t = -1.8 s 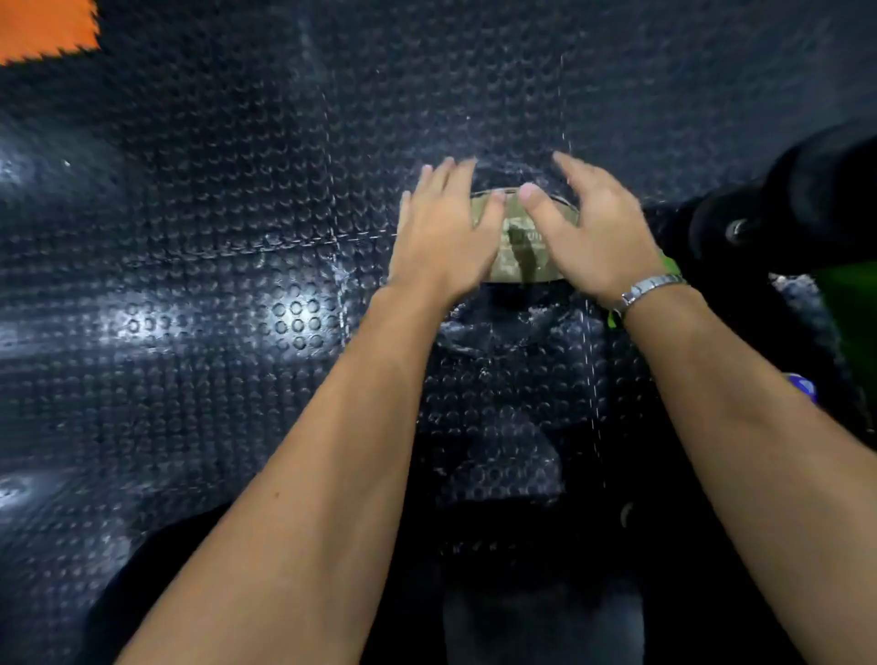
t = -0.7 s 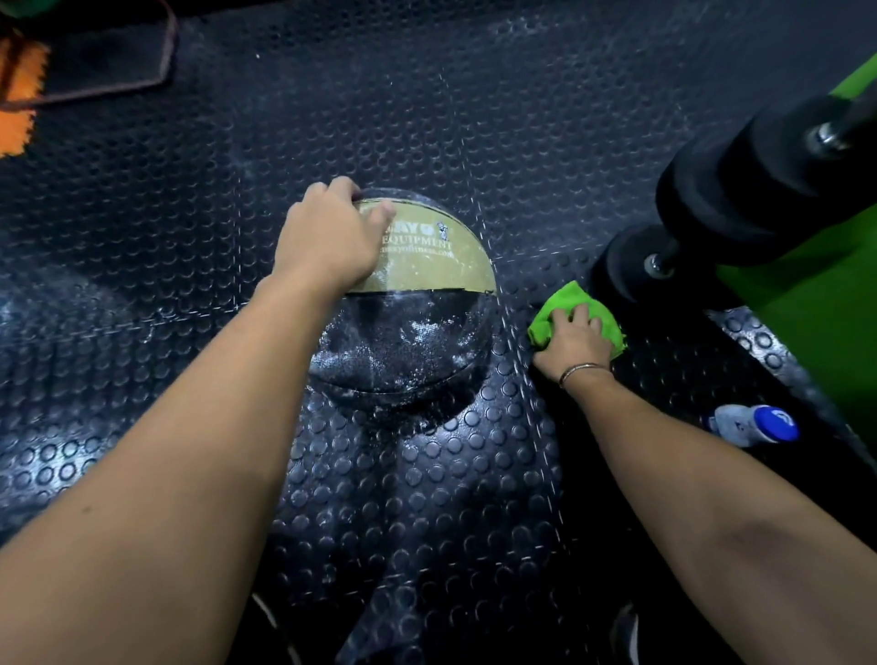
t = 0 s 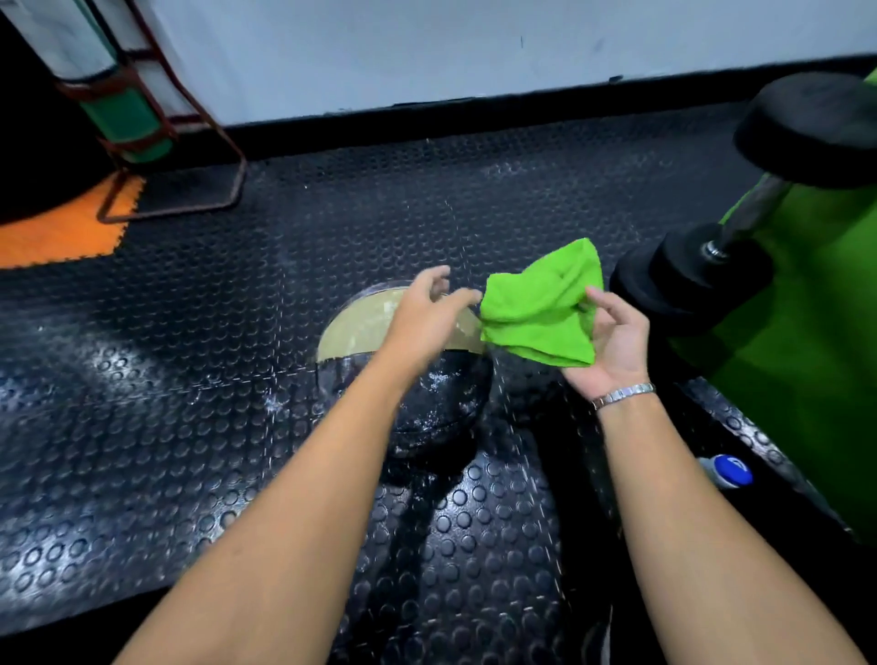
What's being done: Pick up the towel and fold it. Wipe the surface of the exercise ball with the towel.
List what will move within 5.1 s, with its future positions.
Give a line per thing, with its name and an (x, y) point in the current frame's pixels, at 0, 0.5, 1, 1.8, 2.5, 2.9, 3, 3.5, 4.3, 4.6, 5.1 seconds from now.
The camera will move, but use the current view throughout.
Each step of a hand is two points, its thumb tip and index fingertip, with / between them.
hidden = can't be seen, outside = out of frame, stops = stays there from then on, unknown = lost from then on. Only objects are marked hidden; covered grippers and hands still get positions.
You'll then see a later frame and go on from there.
green towel: (543, 307) (517, 345) (516, 359) (510, 369) (511, 359) (524, 330) (540, 340) (548, 328) (503, 329) (494, 347) (475, 350)
black and olive exercise ball: (404, 365) (404, 365) (404, 365) (404, 365) (404, 365) (404, 365) (404, 365) (404, 365) (407, 360) (398, 367) (390, 377)
left hand: (485, 294)/(460, 281) (486, 317)/(498, 341) (501, 329)/(491, 326) (490, 343)/(491, 331) (472, 354)/(471, 350) (465, 337)/(507, 304) (460, 338)/(518, 325) (477, 367)/(526, 344) (433, 306)/(410, 284) (409, 313)/(395, 306) (375, 333)/(361, 314)
right hand: (572, 298)/(550, 278) (529, 311)/(510, 302) (522, 371)/(507, 325) (538, 375)/(522, 353) (538, 359)/(542, 302) (550, 344)/(561, 286) (561, 322)/(568, 282) (598, 317)/(543, 322) (491, 326)/(493, 323) (481, 348)/(484, 338) (462, 350)/(462, 340)

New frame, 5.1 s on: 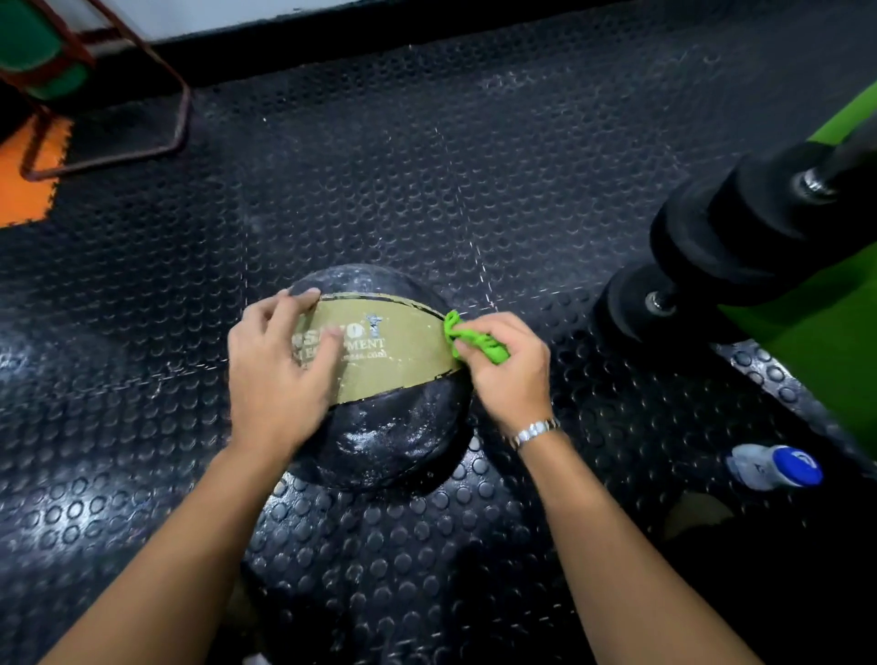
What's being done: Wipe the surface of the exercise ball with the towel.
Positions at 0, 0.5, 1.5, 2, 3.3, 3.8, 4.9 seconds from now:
green towel: (474, 340) (432, 342) (429, 385) (461, 364) (450, 311) (412, 339) (441, 336)
black and olive exercise ball: (367, 373) (359, 381) (358, 387) (360, 389) (376, 389) stops
left hand: (336, 326)/(321, 296) (345, 339)/(327, 305) (350, 340)/(330, 305) (356, 340)/(336, 305) (328, 332)/(326, 296) (318, 336)/(326, 296) (297, 342)/(322, 297)
right hand: (457, 334)/(456, 321) (417, 353)/(419, 337) (436, 387)/(412, 370) (447, 375)/(430, 356) (442, 318)/(425, 308) (418, 339)/(403, 331) (440, 341)/(417, 328)

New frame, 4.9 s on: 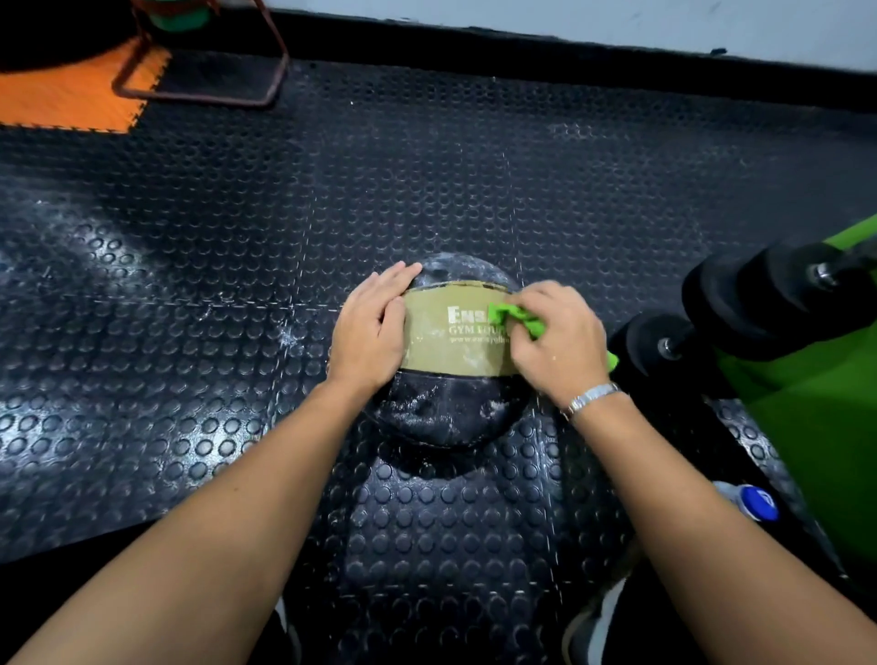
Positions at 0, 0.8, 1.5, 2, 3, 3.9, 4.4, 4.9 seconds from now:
green towel: (518, 319) (483, 371) (479, 330) (476, 312) (416, 305) (451, 312) (453, 290) (542, 290)
black and olive exercise ball: (451, 350) (451, 348) (446, 348) (445, 346) (445, 346) (462, 338) (459, 344) (470, 337)
left hand: (389, 297)/(414, 266) (384, 295)/(407, 266) (388, 297)/(407, 268) (424, 394)/(403, 274) (450, 375)/(393, 272) (453, 380)/(413, 270) (450, 380)/(407, 277) (450, 377)/(403, 273)
right hand: (515, 323)/(500, 308) (499, 379)/(478, 360) (449, 333)/(435, 324) (479, 317)/(459, 292) (424, 310)/(410, 303) (416, 326)/(412, 321) (406, 297)/(401, 290) (529, 291)/(533, 284)

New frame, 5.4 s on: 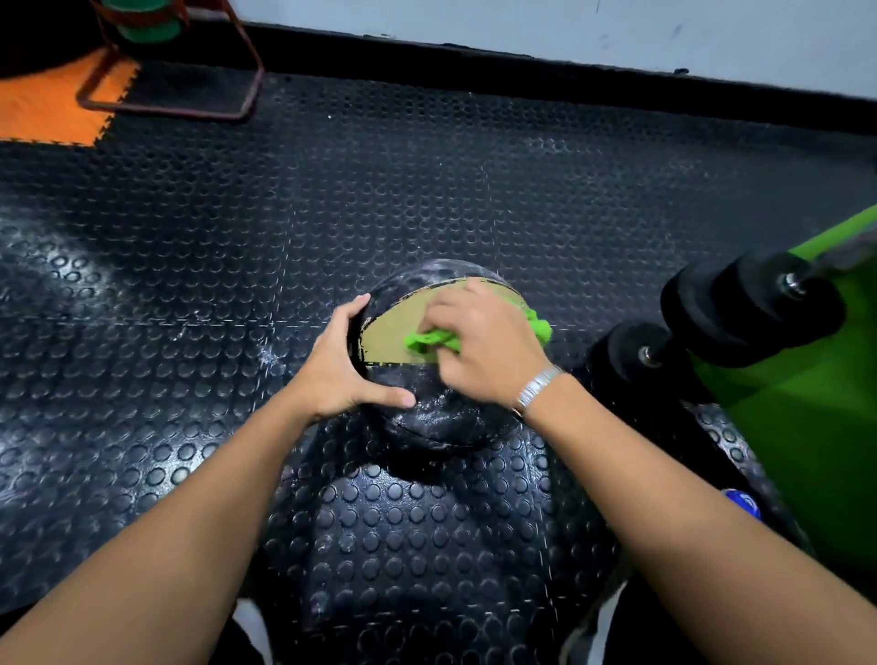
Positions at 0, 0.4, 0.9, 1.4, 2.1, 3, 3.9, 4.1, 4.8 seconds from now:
green towel: (441, 340) (449, 288) (426, 366) (577, 437) (527, 371) (524, 379) (489, 326) (490, 347) (501, 348)
black and olive exercise ball: (444, 354) (426, 359) (427, 382) (428, 419) (427, 426) stops
left hand: (415, 403)/(370, 299) (380, 424)/(343, 318) (372, 285)/(375, 269) (396, 336)/(383, 317) (395, 356)/(365, 335) (382, 357)/(378, 343) (388, 359)/(383, 339) stops
right hand: (448, 347)/(430, 341) (451, 292)/(443, 289) (430, 392)/(420, 356) (595, 395)/(590, 406) (507, 373)/(513, 380) (504, 385)/(507, 383) (471, 343)/(483, 346) (479, 353)/(491, 356) (487, 358)/(499, 364)

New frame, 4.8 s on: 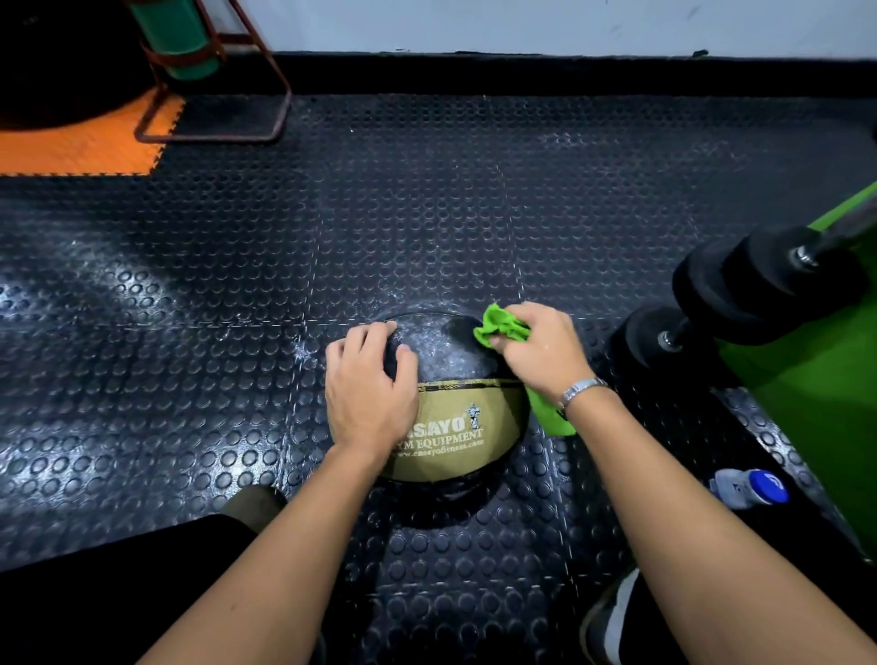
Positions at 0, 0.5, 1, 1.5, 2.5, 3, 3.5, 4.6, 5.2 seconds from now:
green towel: (506, 329) (497, 345) (485, 372) (481, 339) (462, 353) (507, 306) (480, 313) (439, 304) (471, 318)
left hand: (401, 344)/(396, 327) (399, 341)/(396, 327) (398, 346)/(399, 328) (397, 347)/(400, 327) (410, 352)/(415, 335) (434, 351)/(437, 335) (445, 402)/(398, 321) (425, 434)/(386, 325) (427, 437)/(388, 329)
right hand: (493, 339)/(504, 344) (485, 366)/(484, 360) (485, 383)/(474, 373) (478, 350)/(470, 342) (464, 359)/(467, 361) (497, 314)/(503, 319) (466, 325)/(466, 318) (439, 319)/(442, 320) (469, 332)/(471, 331)

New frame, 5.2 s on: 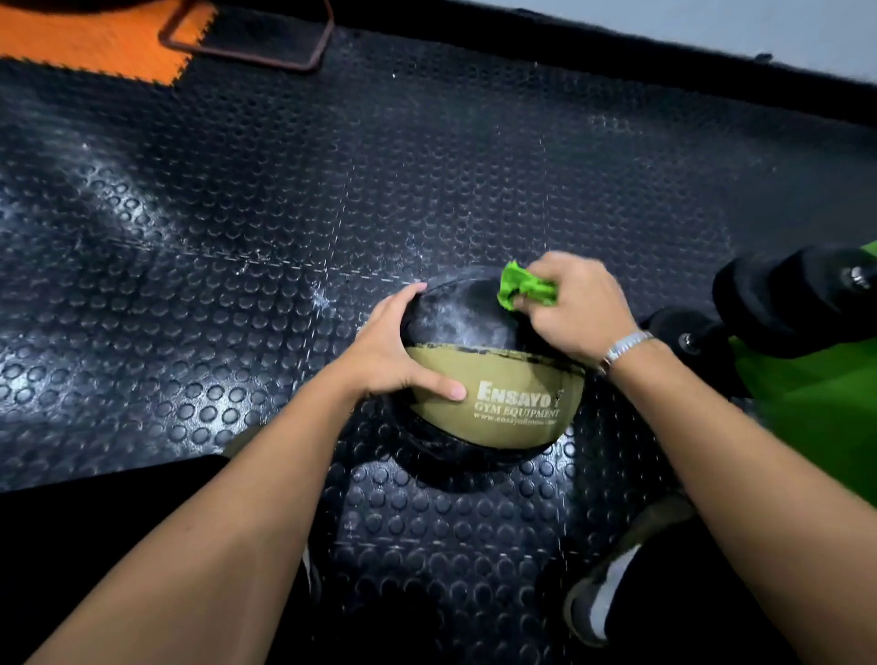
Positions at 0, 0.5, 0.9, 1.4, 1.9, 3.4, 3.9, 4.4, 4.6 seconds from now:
green towel: (526, 287) (492, 310) (461, 324) (464, 323) (426, 308) (532, 287) (506, 272) (513, 308) (499, 293)
black and olive exercise ball: (485, 365) (486, 363) (485, 361) (486, 362) (484, 362) (516, 365) (517, 367) (525, 366) (526, 365)
left hand: (469, 399)/(431, 286) (466, 400)/(427, 290) (465, 402)/(425, 291) (454, 405)/(423, 292) (467, 404)/(428, 305) (501, 400)/(462, 288) (508, 401)/(468, 286) (518, 400)/(478, 284) (521, 396)/(476, 282)
right hand: (520, 300)/(525, 299) (498, 333)/(486, 320) (471, 339)/(465, 331) (480, 329)/(460, 315) (428, 318)/(421, 306) (518, 304)/(523, 298) (510, 284)/(508, 277) (517, 317)/(515, 316) (509, 301)/(506, 296)

